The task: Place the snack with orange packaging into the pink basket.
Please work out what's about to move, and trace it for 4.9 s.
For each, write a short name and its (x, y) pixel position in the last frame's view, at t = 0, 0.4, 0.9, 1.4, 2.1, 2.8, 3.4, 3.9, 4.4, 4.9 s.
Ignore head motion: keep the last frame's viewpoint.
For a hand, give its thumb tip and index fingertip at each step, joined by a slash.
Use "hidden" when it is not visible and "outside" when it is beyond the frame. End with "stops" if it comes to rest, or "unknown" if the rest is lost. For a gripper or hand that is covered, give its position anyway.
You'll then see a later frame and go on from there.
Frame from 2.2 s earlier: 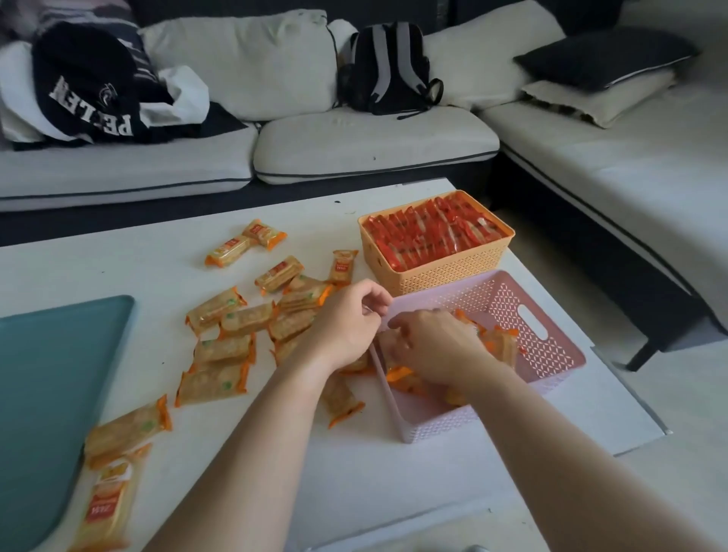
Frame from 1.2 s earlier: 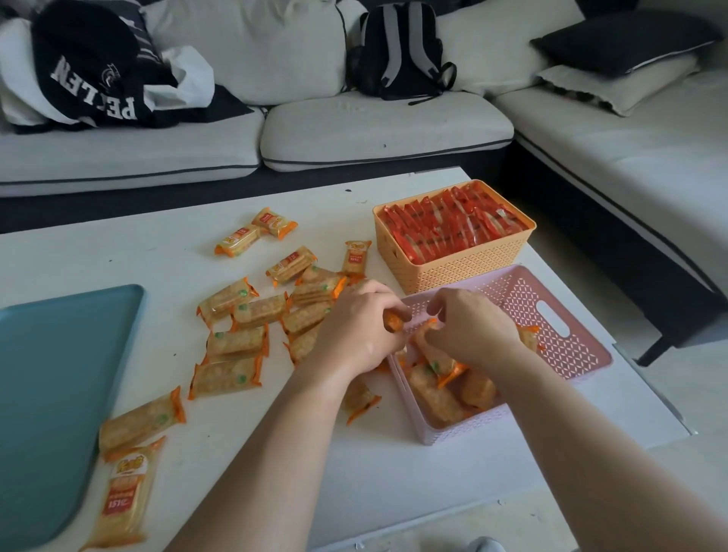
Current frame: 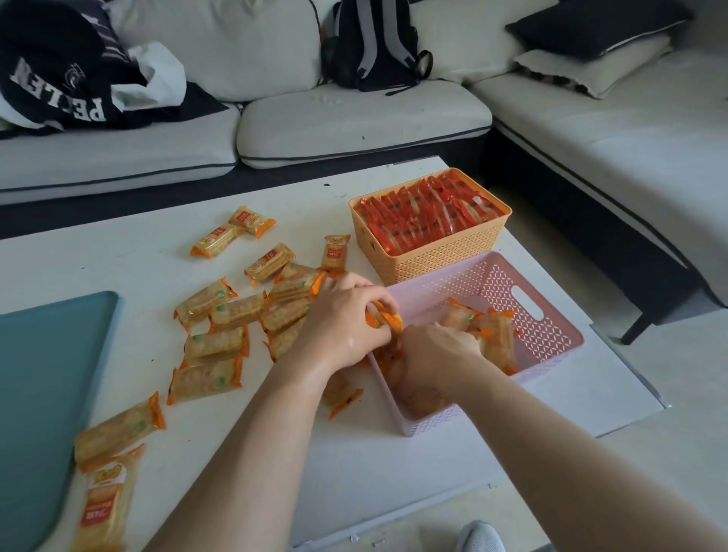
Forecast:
orange-wrapped snack: (382, 320) (387, 329) (396, 312) (399, 308) (382, 318) (381, 324) (392, 323) (391, 324) hidden hidden
orange-wrapped snack: hidden (470, 365) (470, 365) (458, 373) (395, 371) (385, 374) stops
orange-wrapped snack: hidden hidden hidden hidden hidden hidden (491, 367) (482, 353) (420, 350) (420, 360)
left hand: (391, 326)/(400, 312) (394, 316)/(399, 308) (418, 313)/(415, 306) (419, 305)/(414, 299) (400, 336)/(410, 318) (397, 337)/(408, 300) (418, 336)/(422, 313) (412, 337)/(417, 310) (410, 336)/(422, 301) (431, 325)/(426, 326)
right hand: (393, 376)/(405, 360) (429, 304)/(432, 302) (463, 322)/(464, 306) (465, 363)/(476, 347) (385, 359)/(392, 364) (448, 335)/(462, 312) (442, 338)/(434, 330) (496, 337)/(496, 321) (411, 329)/(420, 340) (453, 342)/(473, 315)

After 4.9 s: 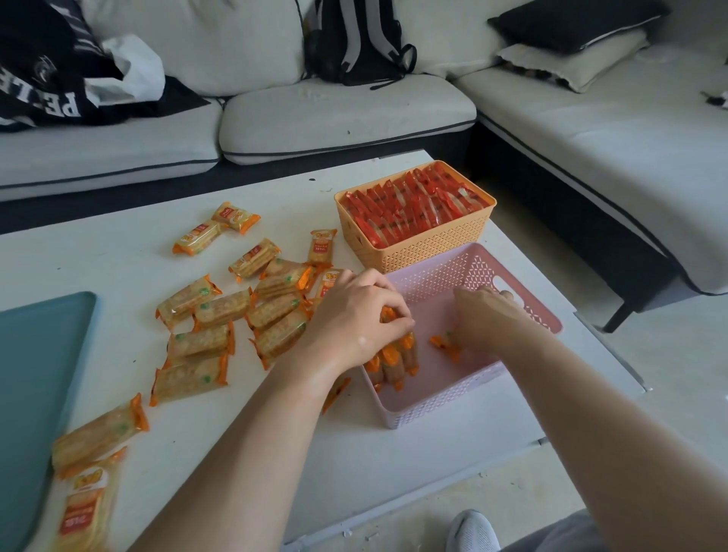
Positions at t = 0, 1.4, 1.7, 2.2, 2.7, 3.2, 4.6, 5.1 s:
bunch of orange-wrapped snacks: hidden hidden hidden hidden (110, 438) (106, 423) (235, 371) (191, 391)
left hand: (417, 316)/(413, 317) (407, 322)/(409, 312) (404, 316)/(408, 312) (330, 282)/(338, 288) (117, 497)/(117, 417) (105, 437)/(72, 425) (234, 393)/(184, 374) (170, 358)/(191, 371)
right hand: (441, 333)/(460, 306) (383, 389)/(416, 389) (388, 379)/(405, 386) (393, 335)/(422, 350) (273, 394)/(280, 351) (229, 407)/(236, 376) (266, 396)/(271, 324) (180, 375)/(203, 376)

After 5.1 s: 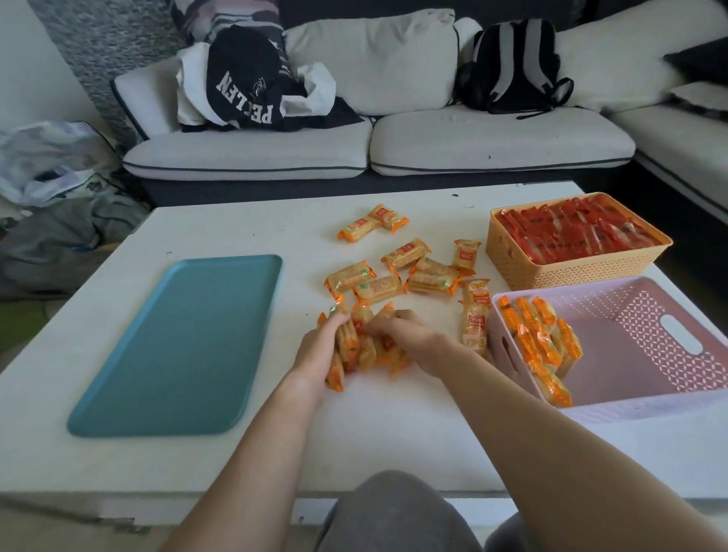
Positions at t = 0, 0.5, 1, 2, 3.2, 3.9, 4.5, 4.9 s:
bunch of orange-wrapped snacks: (362, 345) (582, 251) (685, 349) (685, 349) hidden hidden hidden hidden
left hand: (354, 315)/(361, 331) (574, 222)/(565, 232) (655, 239)/(656, 249) (569, 352)/(585, 334) (593, 369)/(589, 350) (606, 367)/(594, 369) (603, 368)/(585, 333) (598, 375)/(629, 339)
right hand: (359, 330)/(368, 337) (577, 250)/(566, 243) (716, 283)/outside (616, 290)/(654, 312) (629, 371)/(620, 379) (609, 360)/(606, 375) (611, 314)/(628, 317) (600, 348)/(634, 381)

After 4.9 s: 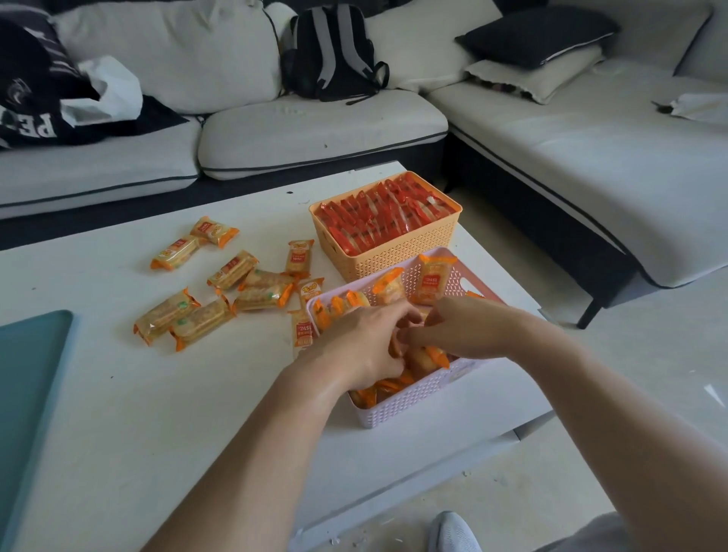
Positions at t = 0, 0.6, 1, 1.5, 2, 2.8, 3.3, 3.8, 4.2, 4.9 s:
orange-wrapped snack: (389, 288) (389, 288) (389, 288) (389, 288) (389, 286) (388, 291) (398, 288) (378, 312) (376, 315) hidden
orange-wrapped snack: (432, 278) (432, 278) (432, 278) (432, 278) (432, 278) (432, 278) (432, 278) (432, 278) (422, 284) (389, 296)
left hand: (404, 358)/(424, 314) (414, 346)/(408, 340) (410, 346)/(408, 309) (382, 309)/(404, 298) (373, 309)/(388, 310) (375, 302)/(382, 266) (398, 328)/(378, 266) (400, 319)/(385, 291) (370, 295)/(377, 289) (378, 284)/(376, 270)
right hand: (399, 332)/(437, 352) (428, 313)/(439, 335) (421, 342)/(410, 322) (389, 319)/(402, 331) (391, 295)/(384, 267) (399, 278)/(408, 283) (409, 282)/(394, 293) (409, 277)/(399, 290) (434, 281)/(419, 267) (421, 286)/(399, 284)

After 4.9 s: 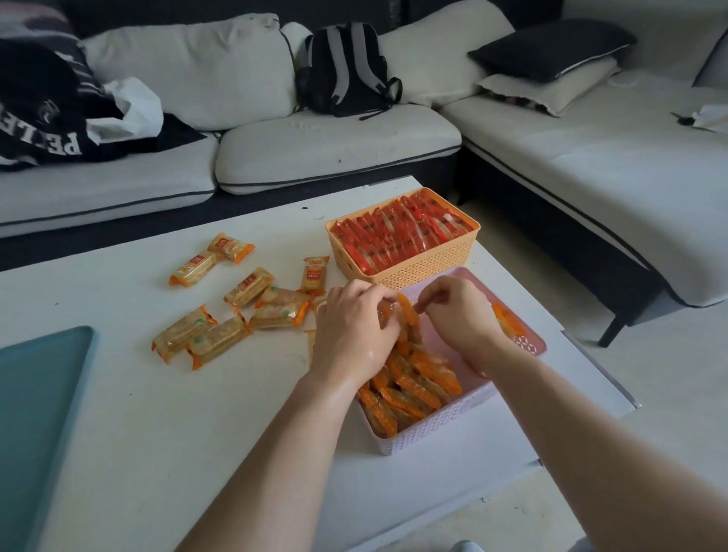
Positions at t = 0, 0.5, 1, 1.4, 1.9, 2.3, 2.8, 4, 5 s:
bunch of orange-wrapped snacks: hidden (256, 316) (264, 324) (250, 316) (265, 292) (251, 321) (238, 343) (461, 297) (443, 320)
left hand: (397, 306)/(395, 291) (222, 331)/(229, 322) (215, 359)/(218, 345) (196, 337)/(182, 325) (247, 286)/(241, 294) (241, 310)/(245, 311) (227, 326)/(249, 325) (502, 258)/(437, 252) (421, 326)/(446, 308)
right hand: (440, 307)/(418, 305) (296, 329)/(273, 319) (278, 367)/(284, 332) (265, 314)/(265, 290) (285, 283)/(311, 280) (255, 299)/(281, 294) (244, 313)/(251, 326) (476, 275)/(451, 281) (455, 306)/(439, 282)

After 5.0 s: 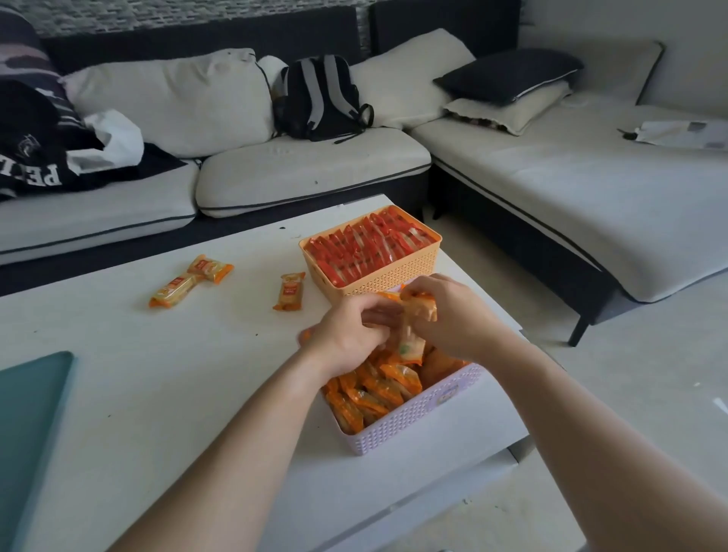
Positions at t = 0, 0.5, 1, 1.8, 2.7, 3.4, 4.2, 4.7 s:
bunch of orange-wrapped snacks: (405, 324) (407, 323) (407, 323) (408, 323) (398, 311) (398, 311) (395, 308) (396, 317)
left hand: (383, 330)/(404, 313) (414, 374)/(389, 350) (389, 332)/(388, 324) (396, 355)/(392, 345) (397, 334)/(391, 334) (396, 338)/(390, 340) (405, 336)/(390, 334) (369, 310)/(379, 296)
right hand: (414, 310)/(400, 290) (429, 339)/(429, 327) (436, 290)/(435, 286) (420, 312)/(429, 294) (411, 320)/(399, 334) (417, 359)/(402, 346) (424, 328)/(407, 327) (412, 319)/(405, 325)

